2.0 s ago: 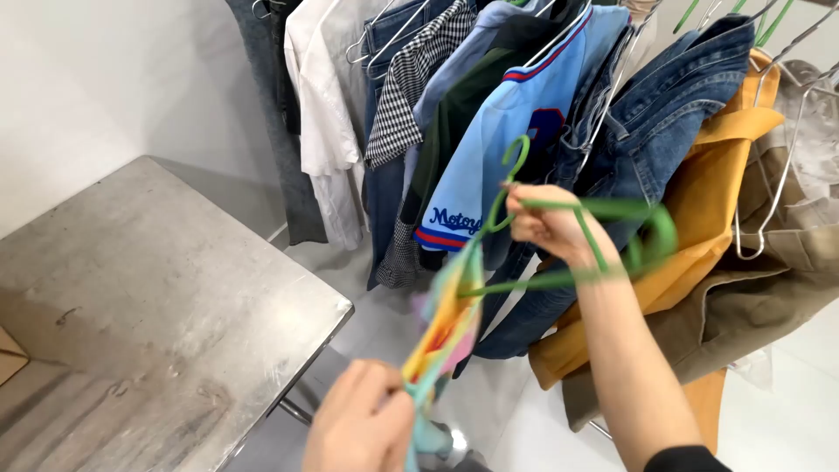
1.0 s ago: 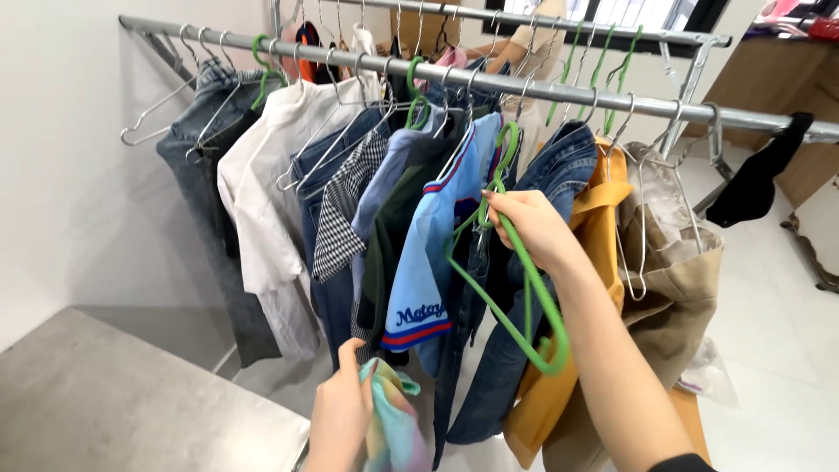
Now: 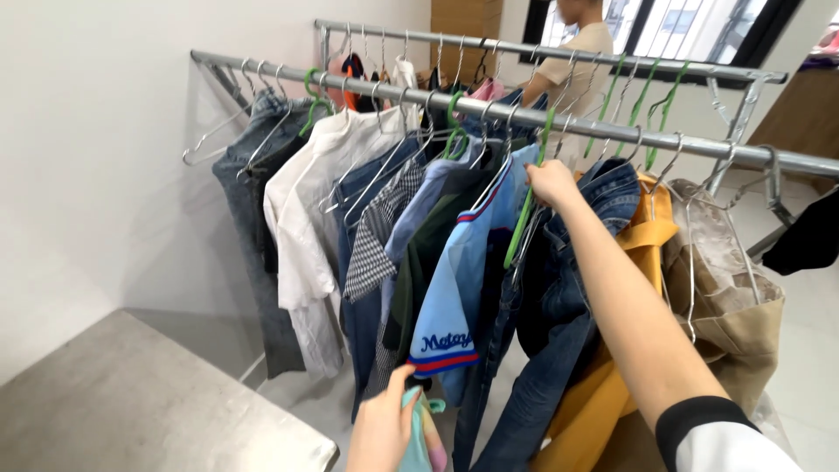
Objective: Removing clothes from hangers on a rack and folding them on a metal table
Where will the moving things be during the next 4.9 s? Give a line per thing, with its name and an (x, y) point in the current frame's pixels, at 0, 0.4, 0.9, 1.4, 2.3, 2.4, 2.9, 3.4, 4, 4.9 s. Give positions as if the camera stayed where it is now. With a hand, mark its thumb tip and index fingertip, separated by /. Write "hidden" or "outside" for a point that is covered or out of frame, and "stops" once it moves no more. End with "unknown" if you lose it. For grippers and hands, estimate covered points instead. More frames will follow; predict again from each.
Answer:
tie-dye shirt: (422, 435) outside outside outside outside outside outside hidden hidden hidden
green plastic hanger: (527, 203) (517, 224) (517, 224) (517, 224) (517, 224) (517, 224) (517, 224) (517, 224) hidden hidden
left hand: (415, 392)/(413, 367) (390, 407)/(393, 397) outside/(379, 471) outside outside outside unknown
right hand: (528, 164)/(528, 185) (547, 249)/(538, 248) (409, 471)/(378, 458) (422, 421)/(424, 423) outside outside outside outside unknown

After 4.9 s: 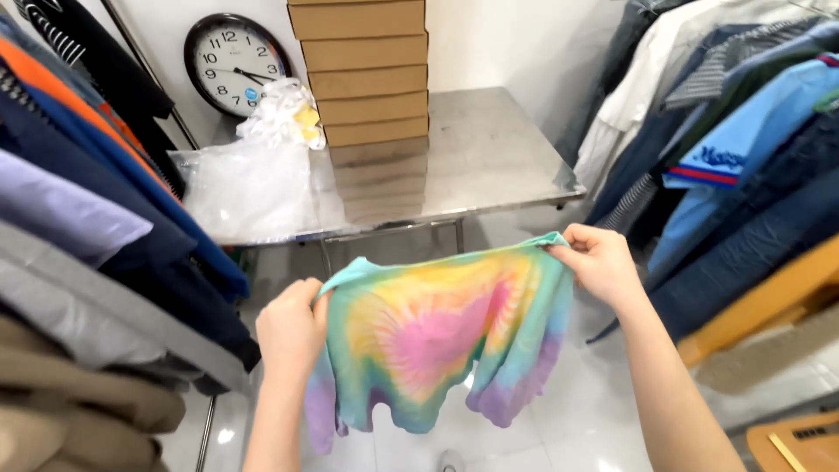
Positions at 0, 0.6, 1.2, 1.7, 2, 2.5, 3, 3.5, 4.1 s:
tie-dye shirt: (439, 330) (384, 52) (391, 120) (403, 129) (393, 124) (396, 148) (398, 141) stops
left hand: (325, 292)/(319, 303) (297, 16)/(298, 34) (352, 143)/(335, 144) (346, 119)/(343, 124) (360, 129)/(337, 127) (362, 168)/(355, 167) (372, 151)/(371, 153) (385, 149)/(362, 154) (379, 146)/(373, 153)
right hand: (550, 252)/(557, 260) outside (445, 123)/(456, 122) (432, 101)/(436, 102) (429, 121)/(444, 110) (423, 145)/(435, 147) (424, 132)/(424, 134) (408, 137)/(429, 132) (421, 131)/(427, 137)

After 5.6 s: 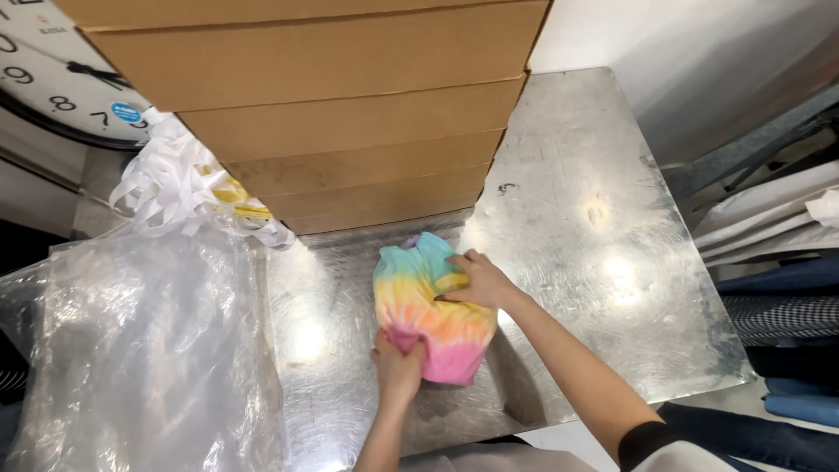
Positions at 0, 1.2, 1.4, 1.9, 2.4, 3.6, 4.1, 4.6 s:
tie-dye shirt: (430, 311) (457, 342) (467, 333) (477, 341) (479, 341) (542, 290) (560, 169) (521, 92)
left hand: (420, 343)/(380, 330) (442, 387)/(422, 371) (433, 384)/(420, 347) (422, 352)/(399, 357) (462, 348)/(458, 341) (465, 328)/(467, 321) (499, 270)/(486, 256) (470, 274)/(465, 269)
right hand: (440, 299)/(446, 260) (438, 297)/(447, 292) (474, 291)/(465, 299) (520, 300)/(539, 276) (515, 330)/(523, 346) (528, 327)/(567, 277) (584, 194)/(582, 147) (550, 99)/(537, 69)

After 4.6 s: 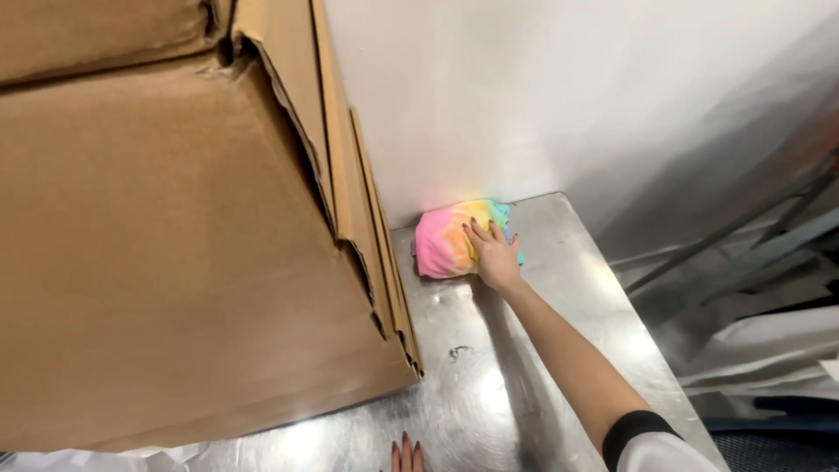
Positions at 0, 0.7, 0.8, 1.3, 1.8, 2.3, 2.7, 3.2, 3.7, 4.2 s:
left hand: (423, 457)/(420, 446) outside/(418, 439) outside/(420, 443) outside outside outside outside unknown
right hand: (484, 255)/(465, 226) (475, 394)/(487, 343) (478, 430)/(489, 381) outside outside outside unknown

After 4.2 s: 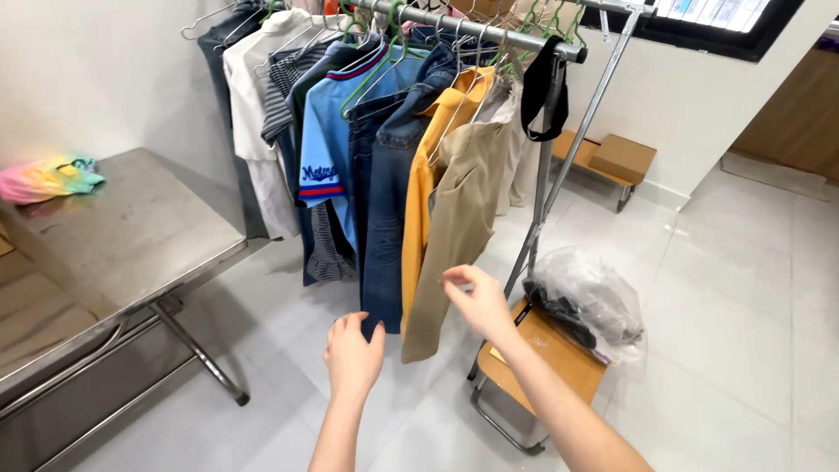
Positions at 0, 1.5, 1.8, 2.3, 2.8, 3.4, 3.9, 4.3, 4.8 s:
khaki shorts: (461, 216) (488, 226) (519, 284) (529, 327) (476, 331) (432, 323) (399, 326) (422, 313) (441, 301)
silver wire hanger: (496, 94) (493, 92) (517, 164) (522, 205) (493, 231) (508, 184) (544, 193) (489, 156) (476, 121)
left hand: (378, 326)/(367, 317) (448, 133)/(454, 128) (467, 168)/(454, 160) (448, 212)/(452, 206) (406, 225)/(414, 227) (377, 229)/(382, 234) (400, 237)/(400, 243) (395, 232)/(396, 236) (399, 224)/(400, 230)
right hand: (445, 283)/(440, 280) (494, 104)/(490, 116) (521, 183)/(514, 184) (544, 221)/(536, 227) (504, 231)/(519, 240) (536, 197)/(542, 214) (551, 180)/(557, 204) (488, 101)/(489, 127) (478, 69)/(476, 95)

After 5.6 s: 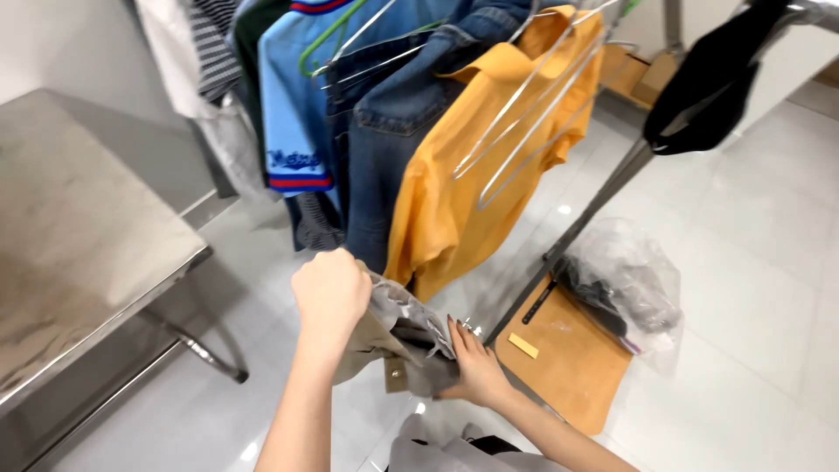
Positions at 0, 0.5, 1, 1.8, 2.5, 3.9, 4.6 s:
khaki shorts: (400, 341) (377, 375) outside outside outside hidden hidden
left hand: (349, 268)/(346, 277) (233, 400)/(236, 393) outside outside outside unknown
right hand: (439, 402)/(449, 318) (488, 306)/(466, 297) (497, 339)/(487, 341) outside outside outside outside

